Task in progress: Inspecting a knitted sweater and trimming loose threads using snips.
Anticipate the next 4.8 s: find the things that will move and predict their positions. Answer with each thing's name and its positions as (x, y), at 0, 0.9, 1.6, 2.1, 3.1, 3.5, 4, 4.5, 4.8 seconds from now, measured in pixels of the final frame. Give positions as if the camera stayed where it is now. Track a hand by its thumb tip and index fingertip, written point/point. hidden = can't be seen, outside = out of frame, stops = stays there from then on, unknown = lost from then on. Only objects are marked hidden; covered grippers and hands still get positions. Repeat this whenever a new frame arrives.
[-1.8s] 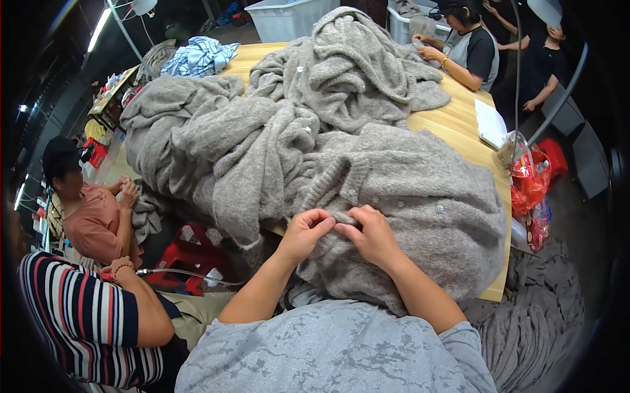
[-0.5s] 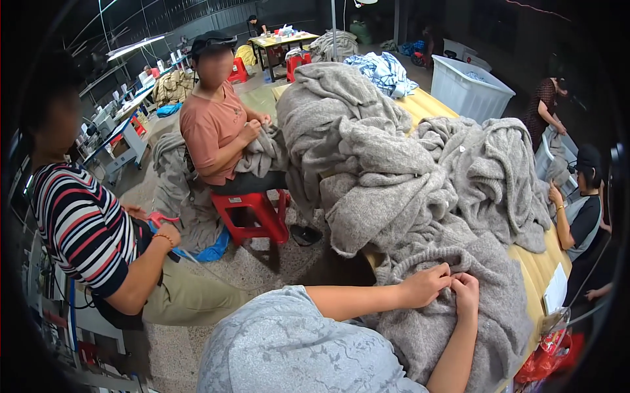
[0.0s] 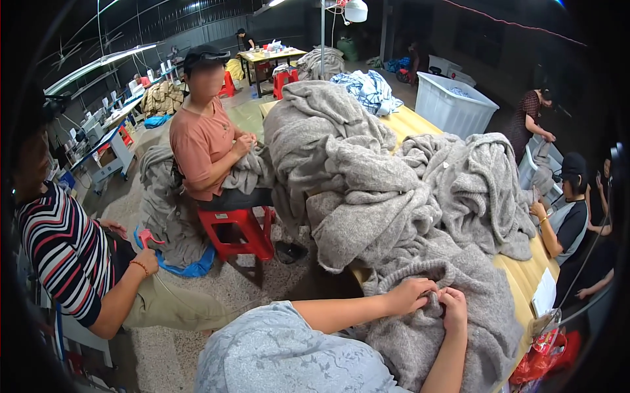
grey knitted cardigan with buttons: (453, 309) (454, 311) (459, 325) (466, 328) (464, 329) (451, 330) (465, 329) (464, 327) (459, 327)
left hand: (425, 300)/(434, 293) (427, 314)/(425, 311) (418, 301)/(419, 299) (416, 298)/(417, 296) (426, 261)/(439, 252) (430, 266)/(439, 261) (435, 284)/(448, 266) (432, 305)/(453, 301) (436, 304)/(437, 299)
right hand: (439, 296)/(438, 297) (438, 311)/(436, 310) (427, 307)/(433, 306) (417, 310)/(424, 309) (517, 382)/(525, 374) outside (457, 321)/(465, 311) (434, 318)/(440, 310) (436, 313)/(438, 308)

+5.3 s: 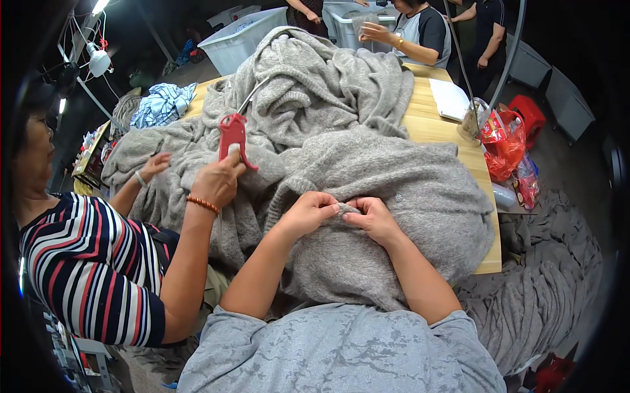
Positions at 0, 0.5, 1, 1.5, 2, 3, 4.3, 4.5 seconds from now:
grey knitted cardigan with buttons: (384, 211) (386, 210) (380, 206) (381, 209) (385, 211) (403, 224) (383, 209) (376, 210)
left hand: (339, 209)/(338, 212) (342, 214)/(340, 218) (333, 237)/(335, 229) (338, 224)/(343, 215) (337, 217)/(342, 212) (432, 108)/(425, 92) (334, 229)/(338, 221) (338, 225)/(341, 219)
right hand: (342, 216)/(340, 213) (340, 224)/(346, 225) (355, 218)/(354, 213) (346, 207)/(350, 205) (342, 202)/(342, 209) (345, 222)/(349, 218) (346, 227)/(345, 220) (351, 223)/(350, 219)

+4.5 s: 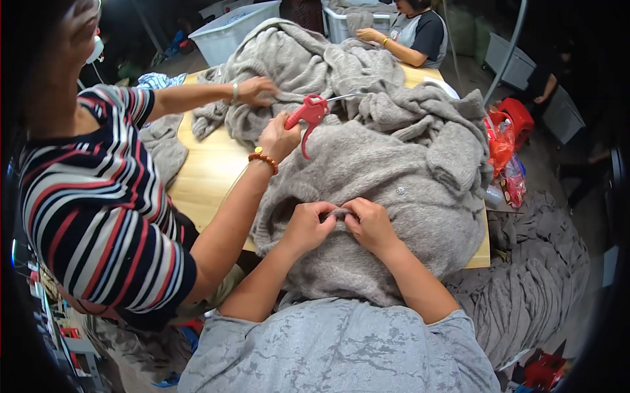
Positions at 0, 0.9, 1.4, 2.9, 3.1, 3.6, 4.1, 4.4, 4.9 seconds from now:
grey knitted cardigan with buttons: (372, 201) (386, 211) (390, 215) (367, 204) (365, 203) (370, 205) (370, 197) stops
left hand: (334, 216)/(337, 210) (326, 214)/(328, 212) (322, 214)/(323, 218) (339, 226)/(336, 224) (333, 221)/(331, 220) (378, 221)/(373, 219) (376, 211)/(369, 218) (379, 224)/(375, 228) (364, 247)/(370, 242)
right hand: (347, 215)/(346, 210) (337, 216)/(337, 211) (340, 216)/(336, 210) (345, 220)/(351, 223) (367, 231)/(375, 226) (390, 224)/(396, 218) (375, 221)/(377, 217) (380, 228)/(381, 226) (377, 221)/(379, 215)

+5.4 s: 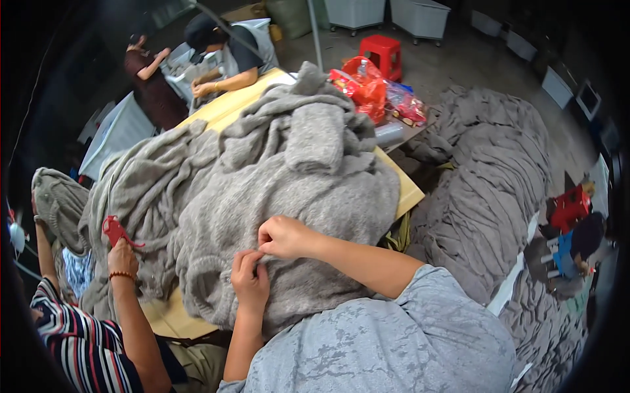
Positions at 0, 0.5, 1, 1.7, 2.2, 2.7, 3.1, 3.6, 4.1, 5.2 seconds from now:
grey knitted cardigan with buttons: (281, 231) (285, 220) (287, 217) (285, 221) (285, 217) (275, 232) (271, 239) (273, 229) (268, 228) (291, 232)
left hand: (259, 264)/(260, 256) (254, 258)/(256, 248) (256, 257)/(256, 247) (258, 257)/(262, 252) (256, 269)/(261, 268) (261, 261)/(259, 263) (260, 251)/(259, 235) (289, 233)/(284, 233) (294, 237)/(295, 242) (277, 236)/(280, 225)
right hand: (265, 248)/(268, 246) (259, 247)/(264, 247) (266, 255)/(269, 249) (267, 254)/(270, 247) (276, 263)/(276, 258) (282, 254)/(286, 245) (327, 230)/(328, 223) (292, 239)/(296, 224) (296, 246)/(301, 237) (284, 222)/(287, 225)

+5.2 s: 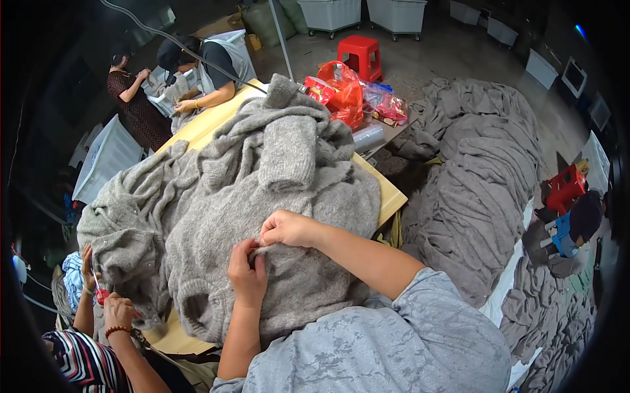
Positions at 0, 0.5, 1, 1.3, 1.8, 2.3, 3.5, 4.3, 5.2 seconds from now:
grey knitted cardigan with buttons: (271, 251) (267, 244) (268, 250) (269, 248) (262, 245) (260, 245) (258, 246) (268, 270) (183, 269)
left hand: (257, 256)/(258, 245) (262, 250)/(261, 243) (261, 249)/(261, 246) (258, 250)/(262, 247) (260, 246)/(266, 240) (261, 247)/(264, 240) (267, 258)/(269, 260) (214, 389)/(224, 391) (266, 284)/(269, 274)
right hand: (263, 241)/(267, 244) (268, 248)/(271, 242) (269, 245)/(268, 241) (268, 244)/(266, 242) (269, 239)/(267, 237) (273, 239)/(273, 237) (275, 250)/(271, 242) (310, 345)/(286, 346) (339, 135)/(345, 111)

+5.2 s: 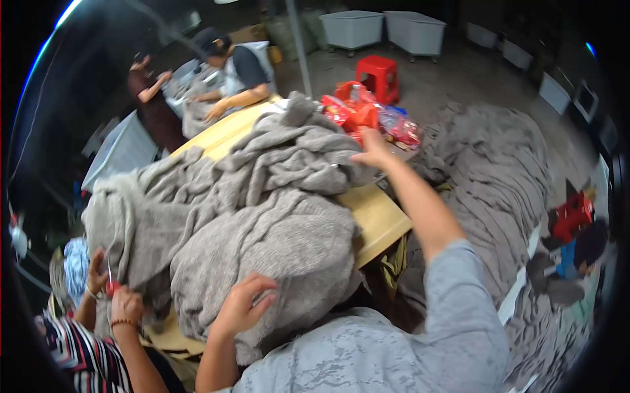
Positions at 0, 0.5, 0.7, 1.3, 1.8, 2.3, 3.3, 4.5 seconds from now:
grey knitted cardigan with buttons: (295, 152) (283, 229) (268, 242) (279, 233) (363, 224) (322, 115) (269, 237) (258, 250)
left hand: (268, 298)/(272, 289) (217, 259)/(242, 248) (219, 300)/(224, 280) (235, 232)/(240, 204) (262, 139)/(260, 123) outside (167, 281)/(161, 248) (163, 327)/(163, 320)
right hand: (349, 157)/(356, 133) (292, 351)/(281, 342) (303, 292)/(290, 271) (272, 280)/(266, 277) (498, 240)/(495, 222) (541, 97)/(542, 98) (159, 209)/(146, 192) (444, 126)/(434, 124)

